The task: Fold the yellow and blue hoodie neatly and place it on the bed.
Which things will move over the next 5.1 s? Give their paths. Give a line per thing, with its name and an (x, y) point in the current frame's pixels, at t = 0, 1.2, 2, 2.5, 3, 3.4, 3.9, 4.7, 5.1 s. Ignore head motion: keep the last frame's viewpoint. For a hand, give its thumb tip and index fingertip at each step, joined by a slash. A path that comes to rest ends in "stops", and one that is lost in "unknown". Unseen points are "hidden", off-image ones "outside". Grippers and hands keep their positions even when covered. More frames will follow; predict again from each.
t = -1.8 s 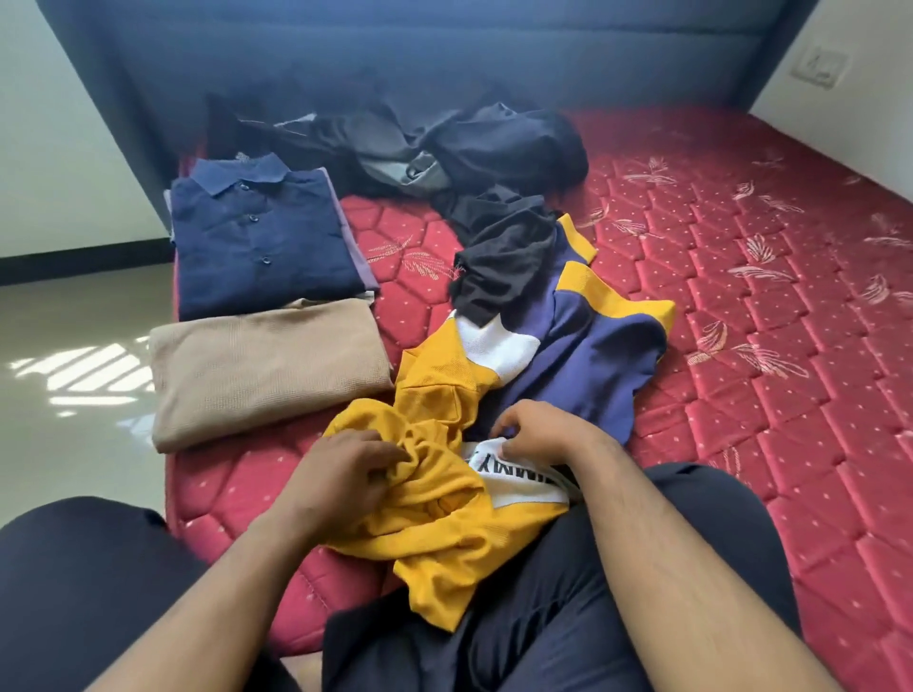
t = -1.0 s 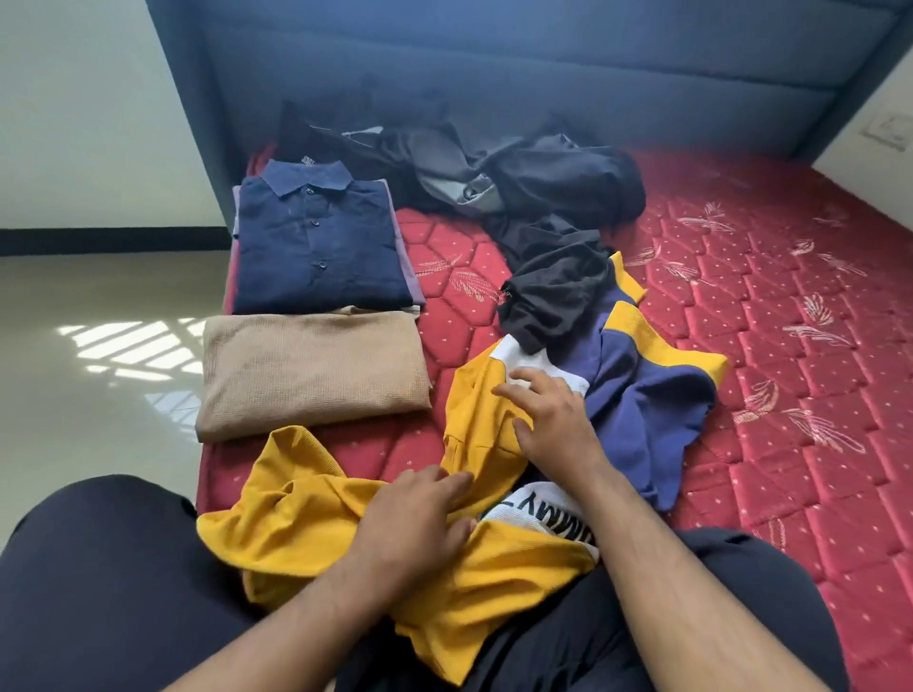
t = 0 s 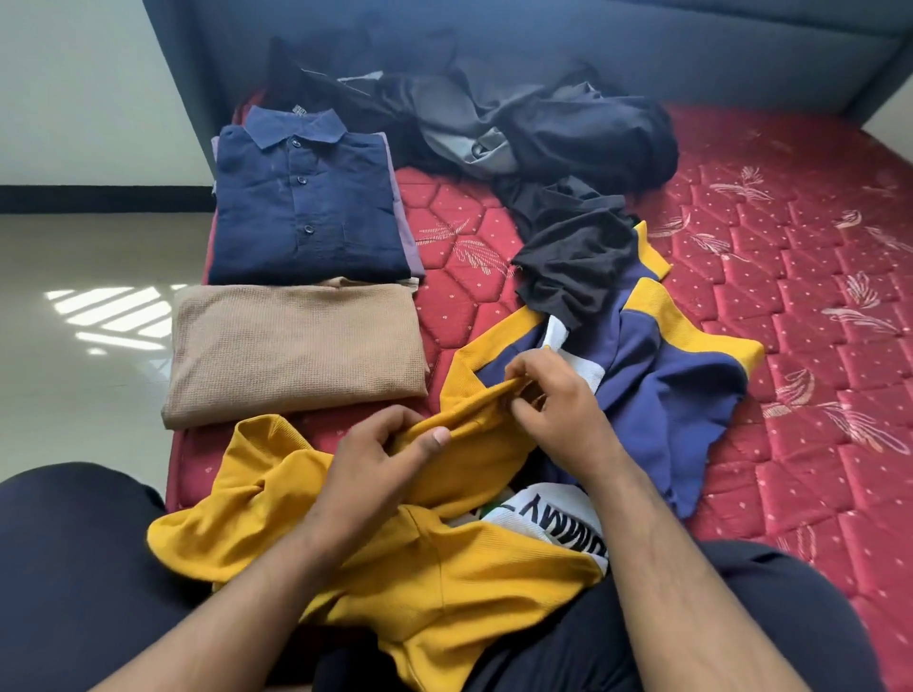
yellow, white and blue hoodie: (499, 464) (529, 484) (471, 433) (515, 230) (454, 297) (405, 419) (406, 400) (423, 428) (408, 419)
left hand: (447, 432)/(436, 438) (506, 598)/(503, 556) (295, 287)/(331, 280) outside (218, 411)/(200, 400) (298, 347)/(296, 354) (257, 301)/(258, 314) (326, 409)/(335, 398) (251, 371)/(250, 364)
right hand: (516, 401)/(506, 379) (586, 507)/(582, 515) (585, 280)/(567, 271) outside (669, 347)/(707, 340) (543, 430)/(505, 417) (529, 429)/(511, 407) (482, 464)/(467, 449) (479, 470)/(459, 423)

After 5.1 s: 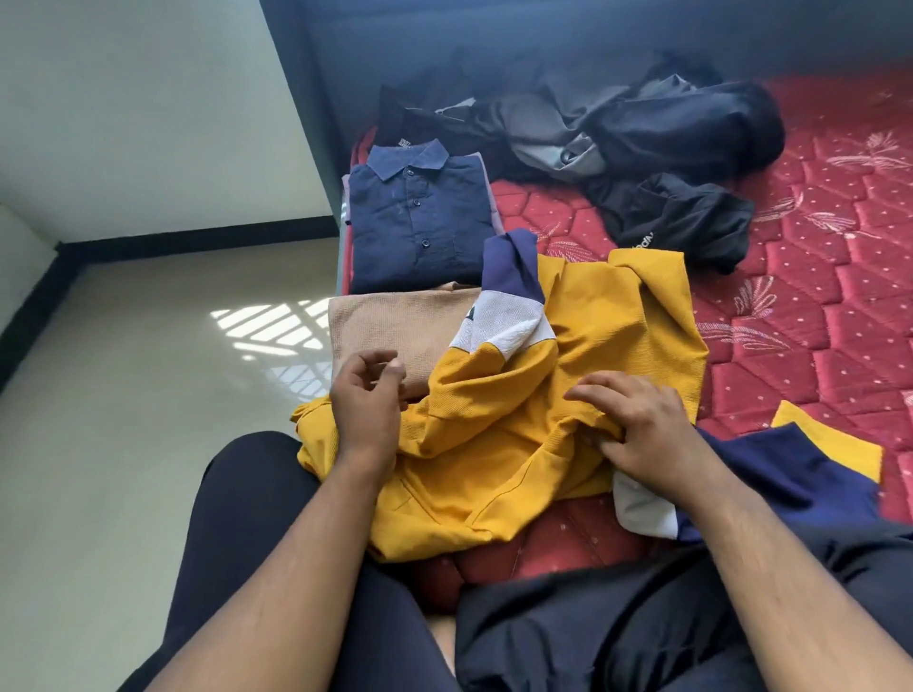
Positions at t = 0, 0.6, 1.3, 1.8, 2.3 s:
yellow, white and blue hoodie: (521, 399) (517, 402) (530, 392) (545, 389) (548, 391)
left hand: (396, 358)/(396, 352) (440, 413)/(430, 413) (498, 410)/(488, 411) (547, 453)/(547, 426) (548, 462)/(538, 429)
right hand: (587, 445)/(568, 401) (559, 438)/(541, 423) (562, 423)/(547, 415) (556, 430)/(557, 419) (557, 422)/(554, 408)

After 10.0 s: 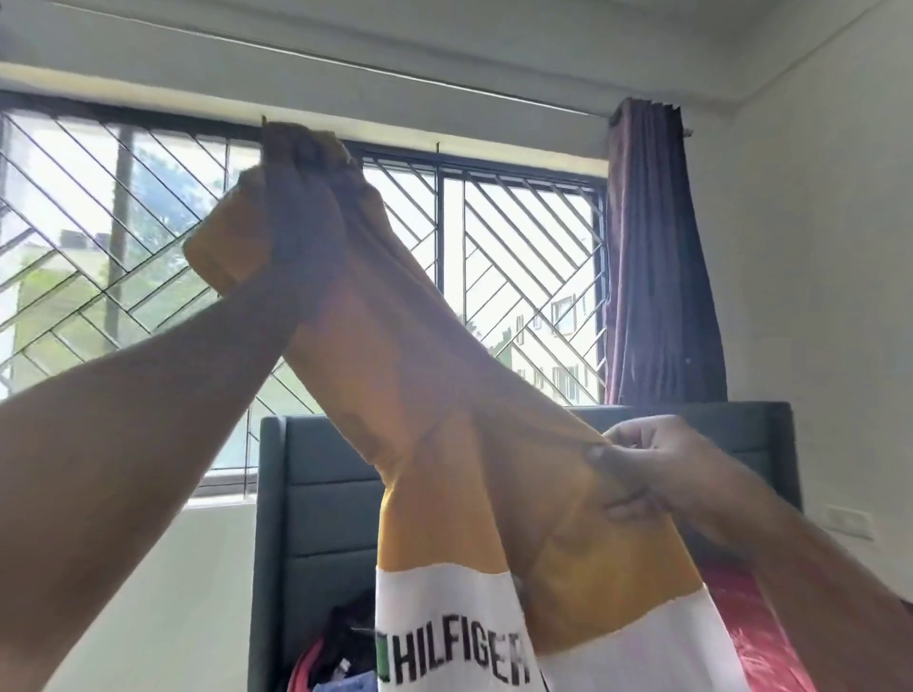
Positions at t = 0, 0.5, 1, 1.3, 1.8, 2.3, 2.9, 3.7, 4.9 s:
yellow, white and blue hoodie: (464, 478) (483, 475) outside outside outside outside outside outside outside
right hand: (578, 449)/(579, 461) (554, 410)/(561, 425) outside outside outside outside outside outside outside

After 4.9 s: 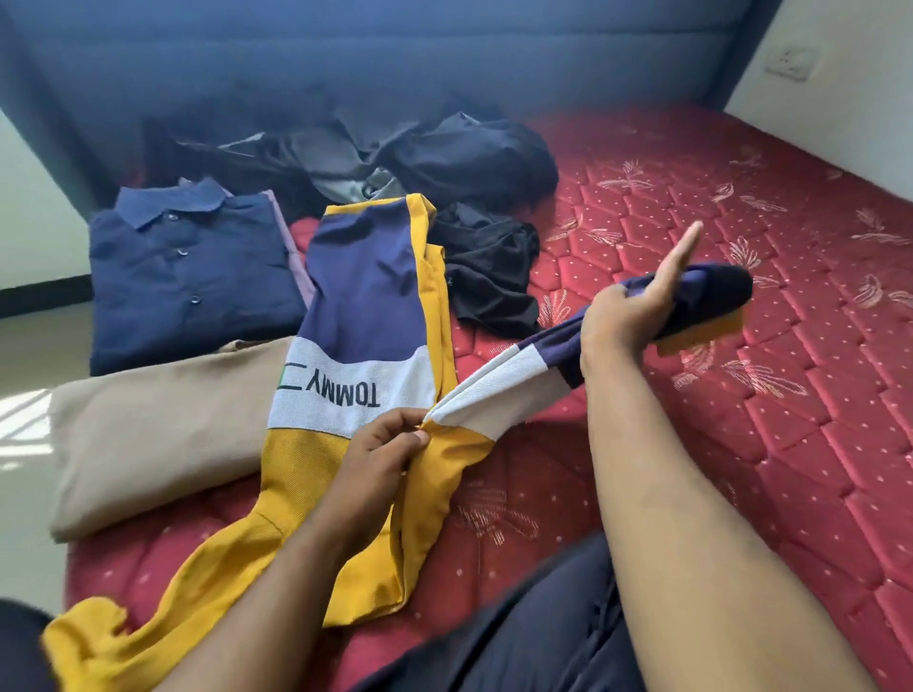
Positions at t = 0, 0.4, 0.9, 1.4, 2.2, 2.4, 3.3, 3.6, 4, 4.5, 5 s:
yellow, white and blue hoodie: (378, 414) (367, 384) (368, 392) (395, 389) (406, 371) (401, 356) (354, 308) (371, 341) (372, 369) (352, 406) (334, 446)
left hand: (424, 439)/(444, 426) (348, 404)/(365, 409) (379, 449)/(363, 416) (385, 322)/(372, 335) (378, 253)/(369, 259) (381, 210)/(392, 213) (325, 88)/(307, 38) (355, 196)/(286, 125) (420, 344)/(387, 292) (321, 567)/(274, 480) outside/(243, 560)
right hand: (618, 308)/(698, 240) (383, 267)/(390, 236) (420, 322)/(430, 321) (462, 347)/(470, 342) (457, 254)/(472, 269) (450, 239)/(451, 245) (366, 85)/(340, 48) (422, 233)/(433, 218) (422, 373)/(436, 372) (404, 515)/(382, 496) (379, 582)/(350, 535)

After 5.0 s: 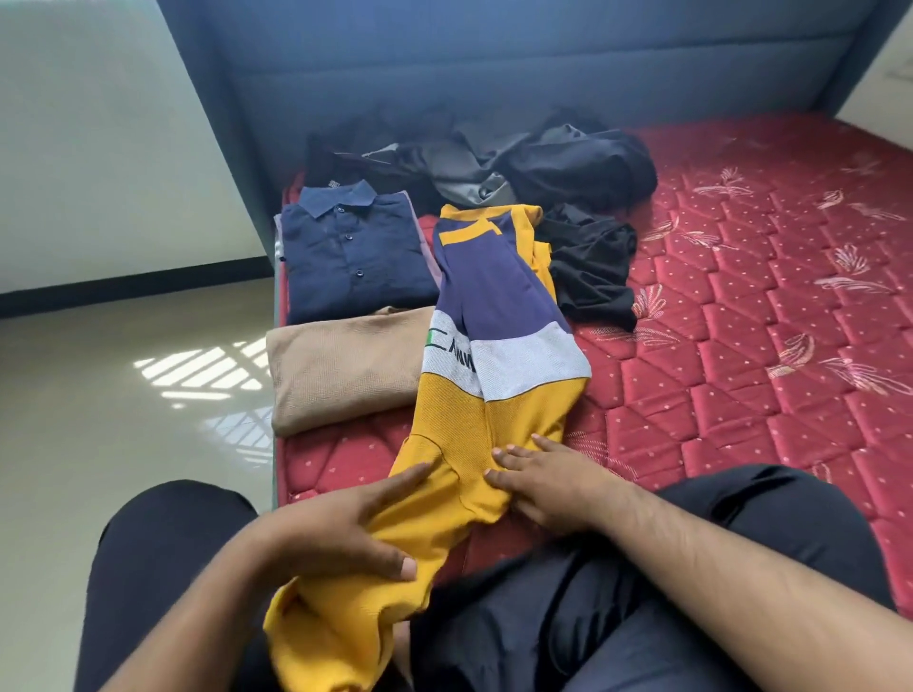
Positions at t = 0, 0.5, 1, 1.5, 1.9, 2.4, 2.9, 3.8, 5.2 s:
yellow, white and blue hoodie: (485, 385) (495, 374) (491, 364) (516, 401) (532, 411) (550, 407) (538, 372) (526, 372) (535, 425)
black T-shirt with small logo: (591, 264) (591, 264) (591, 264) (591, 264) (591, 264) (591, 264) (615, 239) (634, 246) (634, 246)
left hand: (421, 563)/(428, 453) (509, 405)/(493, 416) (472, 395)/(492, 396) (509, 432)/(504, 430) (533, 458)/(537, 475) (506, 328)/(495, 322) (522, 301)/(491, 279) (497, 227)/(485, 196) (459, 609)/(488, 511)
right hand: (509, 501)/(482, 465) (585, 390)/(592, 352) (540, 371)/(545, 342) (577, 431)/(582, 426) (573, 423)/(602, 414) (611, 344)/(630, 375) (615, 267)/(631, 258) (555, 259)/(562, 236) (506, 636)/(488, 548)

